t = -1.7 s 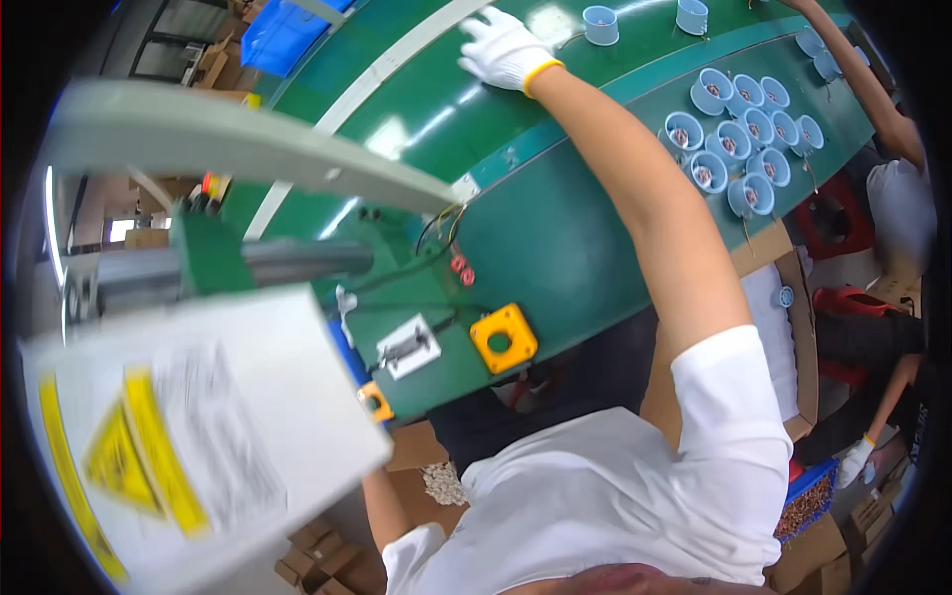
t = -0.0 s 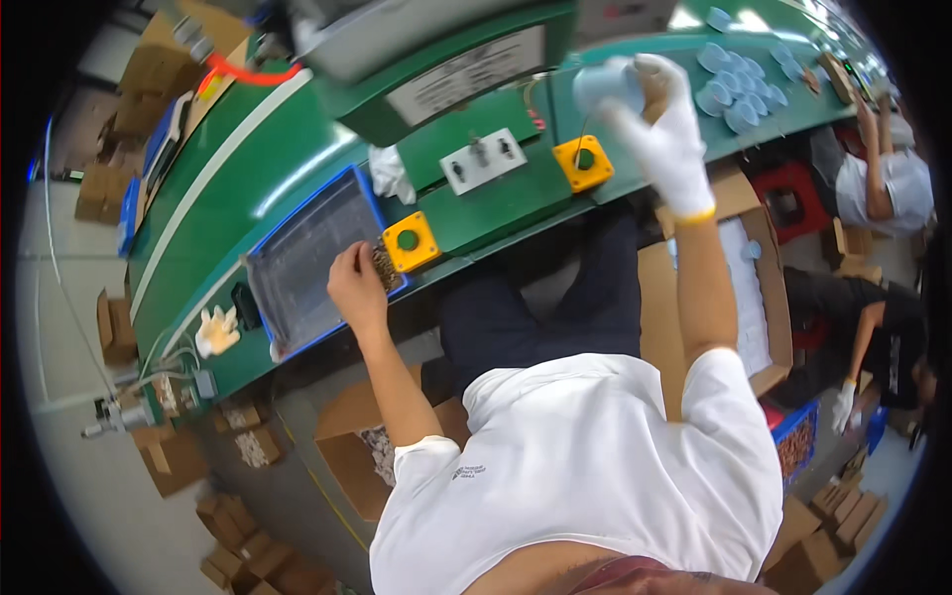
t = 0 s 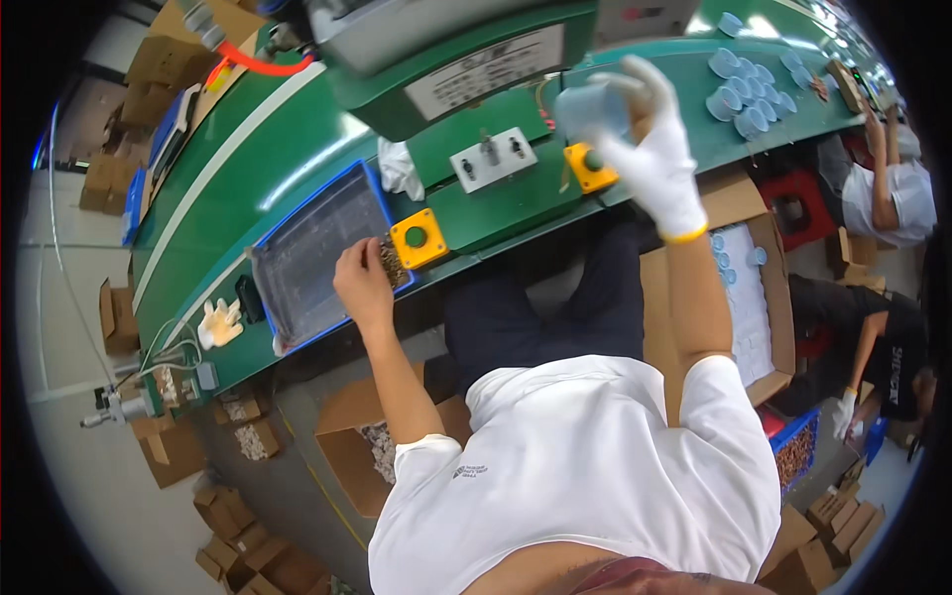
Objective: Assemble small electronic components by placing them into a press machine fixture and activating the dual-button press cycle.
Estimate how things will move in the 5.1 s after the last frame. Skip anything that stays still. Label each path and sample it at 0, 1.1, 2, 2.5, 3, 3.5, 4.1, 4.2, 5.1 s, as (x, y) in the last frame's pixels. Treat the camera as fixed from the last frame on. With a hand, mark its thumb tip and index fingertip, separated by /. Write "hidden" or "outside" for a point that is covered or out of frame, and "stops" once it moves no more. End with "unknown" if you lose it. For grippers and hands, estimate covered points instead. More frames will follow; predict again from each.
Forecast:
light blue plastic cup housing with wires: (592, 112) (486, 148) stops
left hand: (373, 240)/(368, 241) (378, 250)/(371, 258) (417, 244)/(407, 246) (414, 217)/(410, 217) (425, 217)/(419, 212) (412, 205)/(408, 200) (474, 138)/(458, 138) (470, 139)/(458, 138) (416, 246)/(405, 246)
right hand: (584, 133)/(624, 65) (470, 157)/(480, 111) (590, 180)/(585, 169) (594, 145)/(585, 134) (596, 144)/(583, 139) (598, 143)/(587, 136) (601, 141)/(589, 134) (597, 142)/(587, 135) (575, 171)/(590, 168)

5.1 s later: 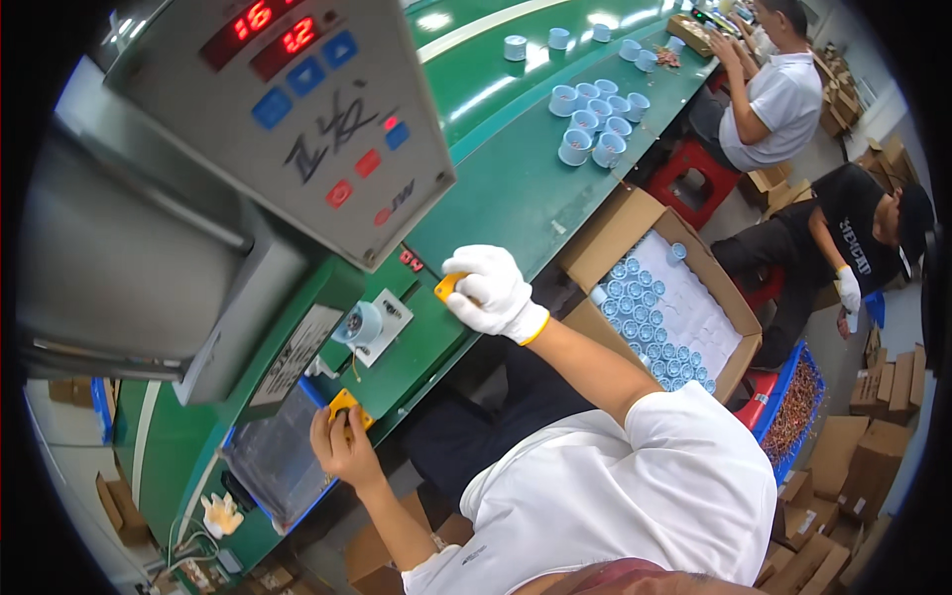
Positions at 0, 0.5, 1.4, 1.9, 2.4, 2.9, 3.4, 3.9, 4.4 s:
light blue plastic cup housing with wires: (357, 323) (357, 323) (357, 323) (381, 307) hidden hidden hidden hidden hidden
light blue plastic cup housing with wires: (574, 146) (574, 146) (574, 146) (574, 146) (574, 146) (573, 143) (408, 287) (373, 314) (366, 314)
left hand: (350, 410)/(340, 414) (316, 425)/(307, 415) (335, 420)/(327, 412) (333, 420)/(327, 414) (332, 425)/(326, 418) (330, 426)/(323, 423) (328, 435)/(324, 434) stops
right hand: (453, 299)/(465, 290) (465, 292)/(462, 282) (464, 274)/(459, 264) (374, 321)/(371, 286) (402, 143)/(409, 136) (564, 155)/(571, 144) (407, 314)/(408, 248) (364, 342)/(355, 298) (359, 342)/(341, 295)

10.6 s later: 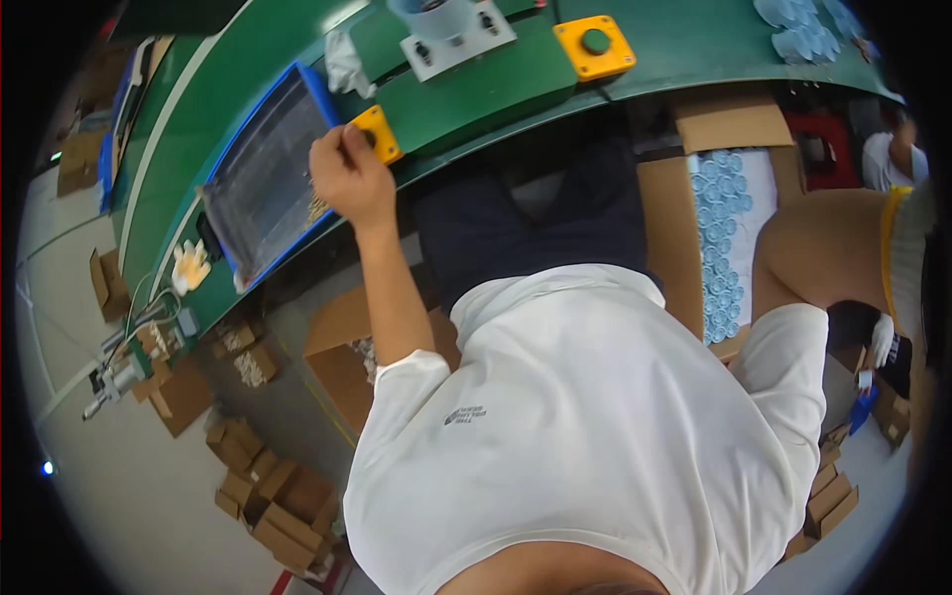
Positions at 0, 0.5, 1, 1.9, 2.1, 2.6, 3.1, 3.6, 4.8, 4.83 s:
light blue plastic cup housing with wires: (434, 13) (434, 13) (434, 13) (434, 13) (434, 13) (434, 13) (434, 13) (434, 13) outside outside
left hand: (351, 122)/(346, 129) (358, 117)/(354, 124) (359, 111)/(350, 110) outside outside (428, 47)/(413, 26) (360, 139)/(356, 136) (352, 151)/(348, 147) (334, 142)/(334, 149) (334, 144)/(335, 150)

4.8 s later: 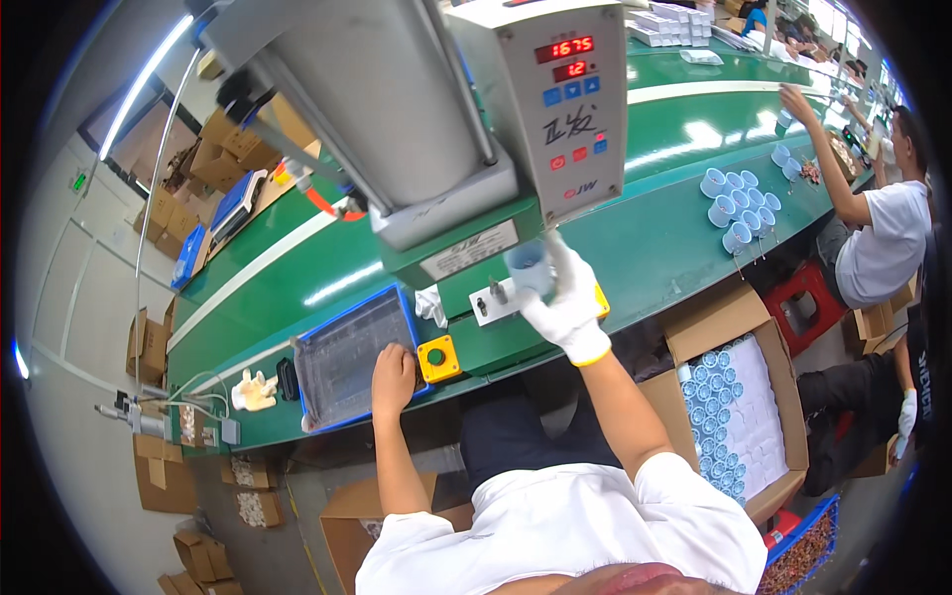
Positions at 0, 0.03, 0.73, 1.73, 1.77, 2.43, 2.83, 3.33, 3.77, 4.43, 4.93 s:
light blue plastic cup housing with wires: (736, 237) (736, 237) (736, 237) (493, 287) (493, 286) (493, 282) (491, 279) stops
left hand: (409, 352)/(407, 357) (409, 353)/(407, 358) (398, 360)/(398, 366) (408, 353)/(405, 350) (407, 354)/(405, 351) (406, 352)/(403, 351) (407, 351)/(404, 350) (434, 359)/(435, 355) (428, 366)/(428, 354) (440, 349)/(439, 343) (437, 347)/(437, 345)
right hand: (525, 284)/(538, 229) (544, 282)/(561, 230) (658, 193)/(670, 175) (483, 309)/(500, 260) (481, 306)/(498, 258) (484, 290)/(503, 262) (493, 295)/(505, 272) (774, 307)/(788, 224) (822, 475)/(892, 357) (785, 541)/(844, 485) (643, 377)/(610, 312)

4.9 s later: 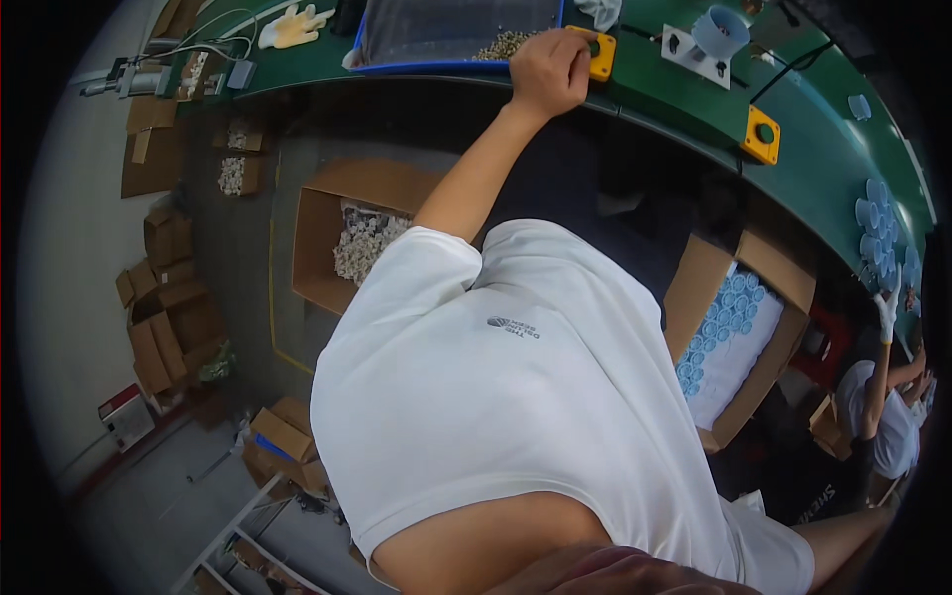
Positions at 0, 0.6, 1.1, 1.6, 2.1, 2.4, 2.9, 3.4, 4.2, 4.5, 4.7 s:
left hand: (574, 50)/(576, 48) (585, 53)/(588, 50) (567, 52)/(570, 48) (570, 39)/(573, 35) (701, 27)/(692, 12) (697, 25)/(684, 11) (554, 70)/(556, 65) (585, 17)/(575, 25) (603, 16)/(592, 16) (677, 8)/outside (688, 25)/(671, 12)
right hand: (869, 295)/(902, 227) (836, 277)/(863, 212) (814, 242)/(836, 174) (867, 258)/(898, 214) (743, 150)/(764, 129) (745, 149)/(768, 129) (743, 132)/(754, 131) (748, 134)/(759, 116) stops

